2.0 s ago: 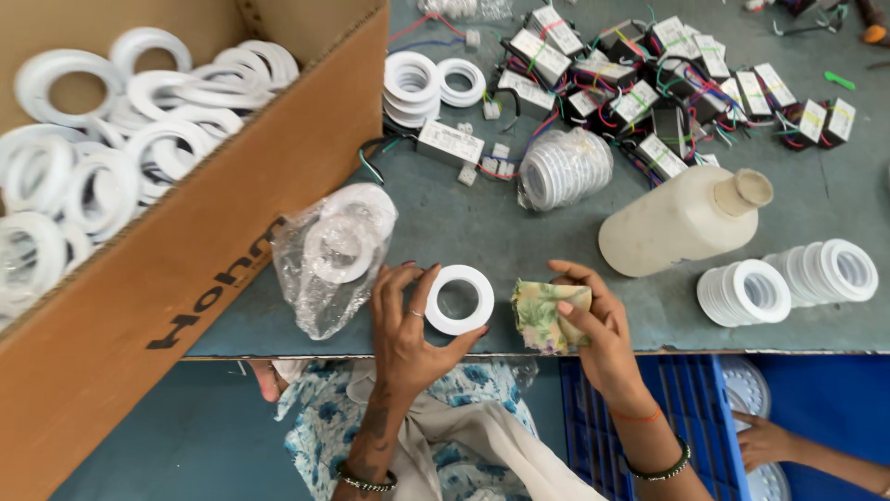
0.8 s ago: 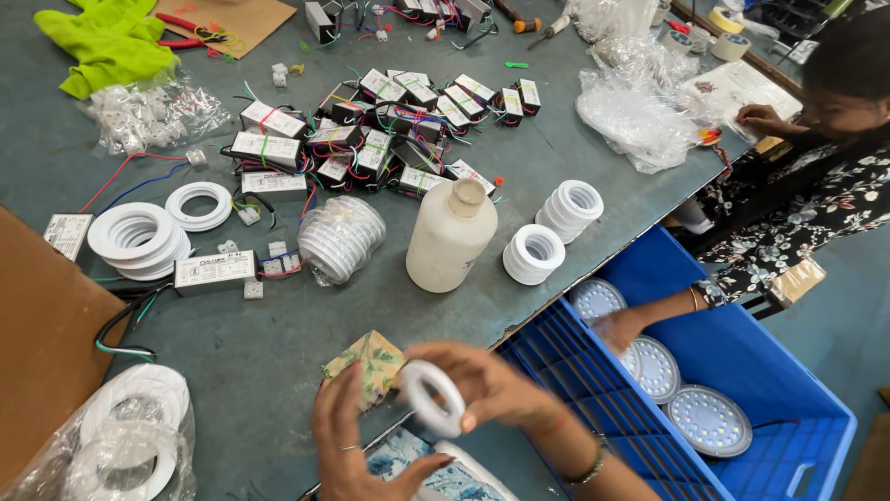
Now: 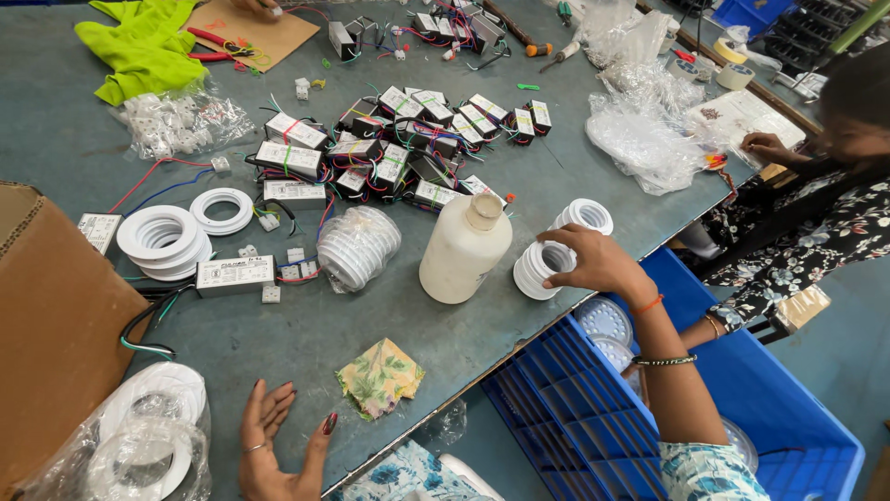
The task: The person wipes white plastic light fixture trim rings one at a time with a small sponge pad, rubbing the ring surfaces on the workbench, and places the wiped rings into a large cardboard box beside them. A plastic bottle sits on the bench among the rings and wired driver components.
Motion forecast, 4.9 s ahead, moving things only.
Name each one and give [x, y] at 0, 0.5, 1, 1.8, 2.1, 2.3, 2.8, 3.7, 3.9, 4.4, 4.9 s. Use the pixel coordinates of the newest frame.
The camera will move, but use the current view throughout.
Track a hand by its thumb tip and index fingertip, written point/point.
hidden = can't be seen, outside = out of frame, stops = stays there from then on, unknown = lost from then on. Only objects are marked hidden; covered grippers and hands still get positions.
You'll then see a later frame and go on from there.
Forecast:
white plastic trim ring: [139, 461] [139, 461] [139, 461] [141, 475] [249, 427] [304, 406] [309, 410] [325, 410] [327, 409] [324, 411] [331, 404]
green-yellow patterned sponge pad: [380, 377] [380, 377] [380, 377] [380, 377] [380, 377] [371, 372] [385, 321] [312, 367] [359, 390] [323, 368] [361, 386]
left hand: [328, 423]/[258, 382] [320, 425]/[293, 397] [193, 477]/[179, 467] [132, 475]/[123, 475] [278, 461]/[261, 448] [334, 427]/[325, 417] [356, 427]/[258, 396] [361, 431]/[300, 392] [359, 432]/[301, 395] [360, 433]/[301, 387] [367, 428]/[305, 384]
right hand: [547, 286]/[541, 240] [566, 252]/[580, 212] [399, 356]/[388, 342] [392, 370]/[381, 360] [391, 344]/[382, 315] [380, 362]/[372, 321] [398, 314]/[392, 294] [364, 394]/[321, 386] [405, 419]/[355, 405] [374, 397]/[328, 389] [412, 409]/[360, 395]

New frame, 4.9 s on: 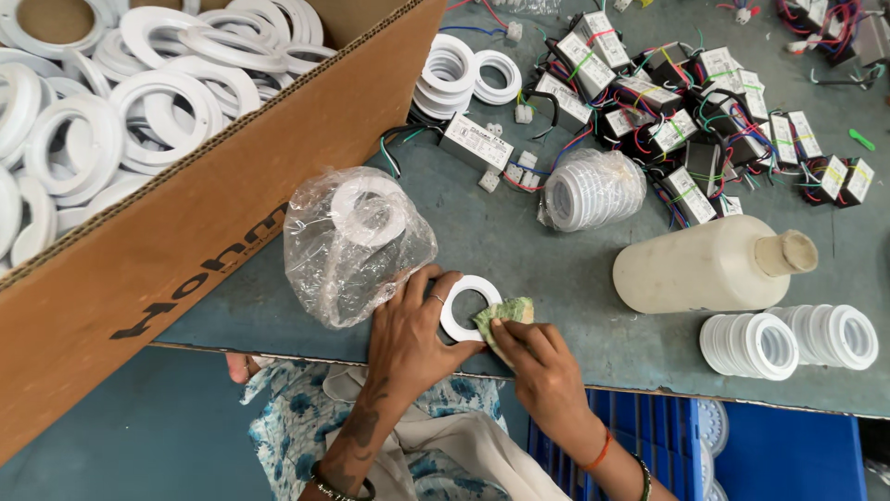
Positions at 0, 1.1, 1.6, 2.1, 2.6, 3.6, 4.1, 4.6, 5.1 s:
green-yellow patterned sponge pad: [505, 316] [500, 283] [504, 293] [507, 295] [507, 296] [498, 286] [499, 279] [495, 277] [499, 339]
left hand: [479, 348]/[459, 276] [474, 358]/[459, 282] [473, 359]/[459, 284] [475, 361]/[459, 284] [472, 367]/[465, 290] [472, 364]/[463, 287] [473, 363]/[463, 286] [473, 362]/[461, 286] [462, 354]/[460, 281]
right hand: [522, 364]/[494, 320] [517, 332]/[488, 298] [520, 339]/[490, 307] [521, 336]/[493, 308] [524, 341]/[495, 310] [507, 336]/[482, 302] [512, 330]/[485, 297] [502, 327]/[479, 295] [513, 390]/[481, 357]

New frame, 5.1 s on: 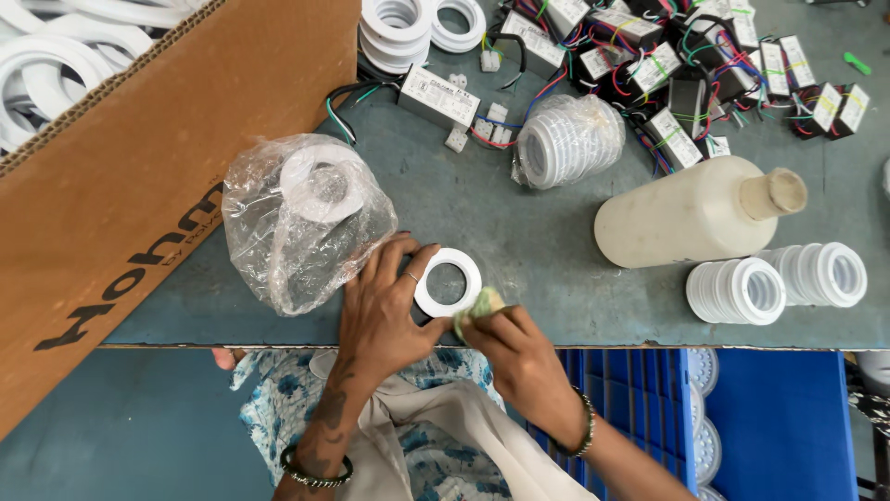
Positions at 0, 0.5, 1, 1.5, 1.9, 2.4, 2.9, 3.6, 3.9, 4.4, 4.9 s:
white plastic trim ring: [446, 283] [442, 277] [438, 279] [441, 280] [441, 282] [441, 280] [442, 273] [427, 269] [434, 286] stops
green-yellow patterned sponge pad: [481, 306] [557, 277] [480, 274] [485, 270] [465, 238] [452, 224] [473, 321] [525, 273] [485, 262] [465, 260] [480, 273]
left hand: [447, 324]/[437, 249] [463, 321]/[422, 240] [451, 318]/[424, 245] [450, 322]/[427, 246] [451, 321]/[428, 244] [453, 320]/[428, 243] [443, 308]/[427, 230] [448, 319]/[413, 228] [447, 322]/[425, 246] [451, 329]/[425, 254] [454, 328]/[428, 254]
right hand: [501, 355]/[465, 325] [566, 298]/[560, 263] [495, 313]/[466, 281] [496, 310]/[467, 278] [481, 284]/[448, 253] [467, 270]/[442, 246] [514, 344]/[466, 320] [552, 299]/[519, 264] [514, 306]/[473, 265] [474, 304]/[447, 267] [492, 318]/[462, 284]

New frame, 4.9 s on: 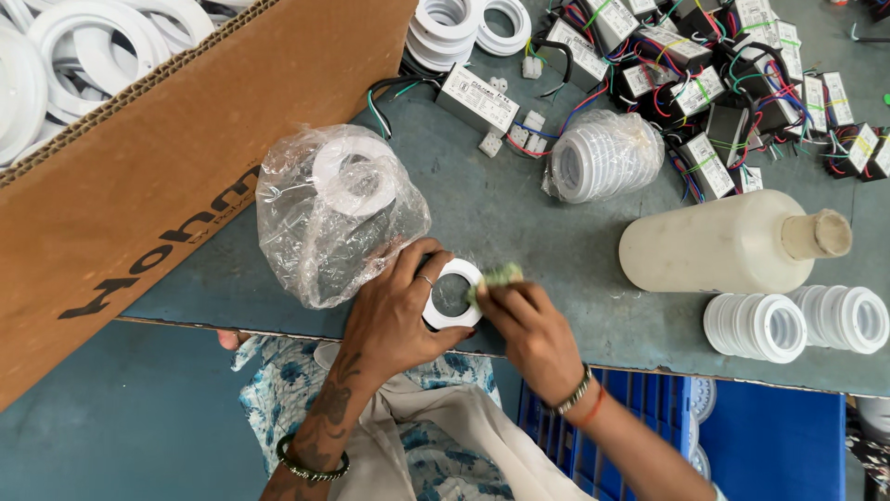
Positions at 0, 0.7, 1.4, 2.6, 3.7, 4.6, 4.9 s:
green-yellow patterned sponge pad: [498, 280] [490, 271] [494, 287] [478, 263] [502, 305] [510, 333] [575, 330]
left hand: [466, 332]/[448, 255] [464, 328]/[449, 254] [468, 328]/[453, 254] [467, 326]/[451, 252] [470, 332]/[459, 258] [467, 339]/[447, 222] [456, 320]/[437, 217]
right hand: [505, 326]/[479, 289] [496, 317]/[470, 277] [514, 320]/[479, 287] [488, 305]/[467, 277] [520, 341]/[488, 307] [534, 344]/[495, 319] [574, 319]/[565, 298]

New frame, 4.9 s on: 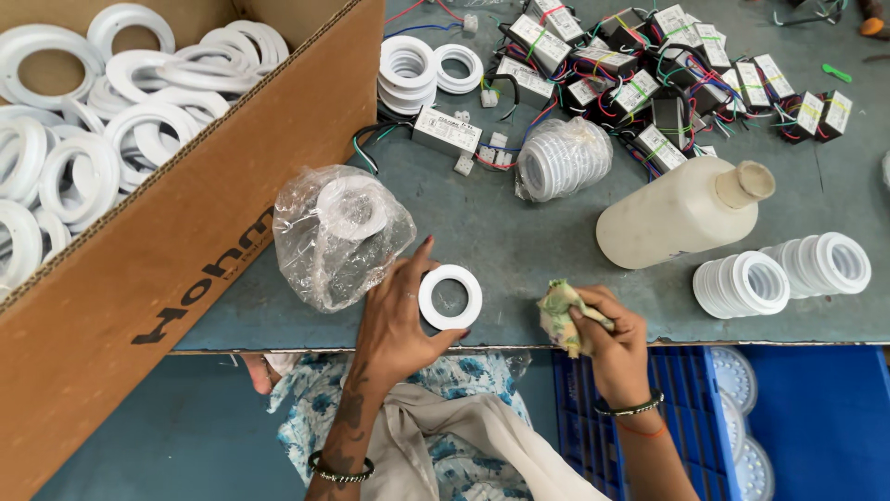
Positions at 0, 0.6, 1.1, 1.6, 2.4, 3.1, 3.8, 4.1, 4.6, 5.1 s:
white plastic trim ring: [449, 296] [429, 262] [506, 297] [541, 333] [528, 319] [787, 283] [761, 281] stops
green-yellow patterned sponge pad: [563, 315] [491, 308] [500, 296] [485, 288] stops
left hand: [462, 331]/[427, 239] [451, 284]/[380, 251] [513, 332]/[447, 261] [538, 368]/[491, 286] [523, 336]/[525, 294] [458, 298]/[436, 236] [457, 301]/[439, 250] [455, 298]/[443, 254] [365, 285]/[361, 272] [352, 241]/[349, 239]
right hand: [572, 314]/[561, 296] [499, 292]/[497, 251] [542, 321]/[508, 264] [563, 358]/[525, 283] [503, 341]/[522, 272] [741, 313]/[773, 253] [714, 310]/[750, 254] [756, 319]/[816, 253] [569, 300]/[575, 279] [515, 310]/[514, 293]

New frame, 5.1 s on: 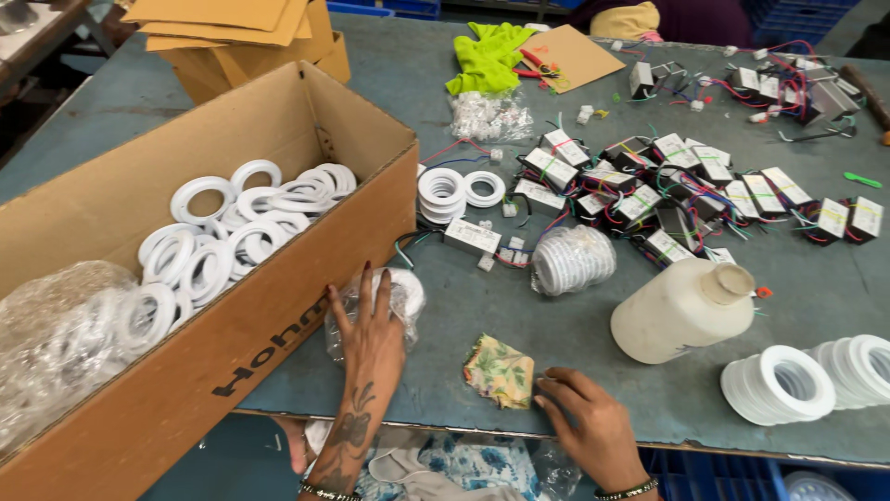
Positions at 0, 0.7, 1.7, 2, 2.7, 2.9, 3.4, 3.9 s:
white plastic trim ring: [398, 294] [365, 305] [477, 383] [483, 386] [486, 392] [486, 391] [483, 395] [479, 389]
green-yellow patterned sponge pad: [499, 370] [499, 370] [541, 352] [510, 378] [512, 378] [497, 345] [509, 378] [481, 343]
left hand: [394, 327]/[391, 326] [358, 349]/[358, 320] [500, 424]/[450, 351] [499, 421]/[464, 354] [503, 428]/[472, 361] [502, 429]/[473, 360] [490, 438]/[471, 365] [479, 428]/[468, 347]
right hand: [541, 402]/[541, 384] [536, 377]/[534, 361] [563, 372]/[556, 356] [532, 431]/[503, 387] [536, 430]/[508, 393] [521, 394]/[492, 367] [534, 435]/[502, 394] [506, 384]/[477, 359]

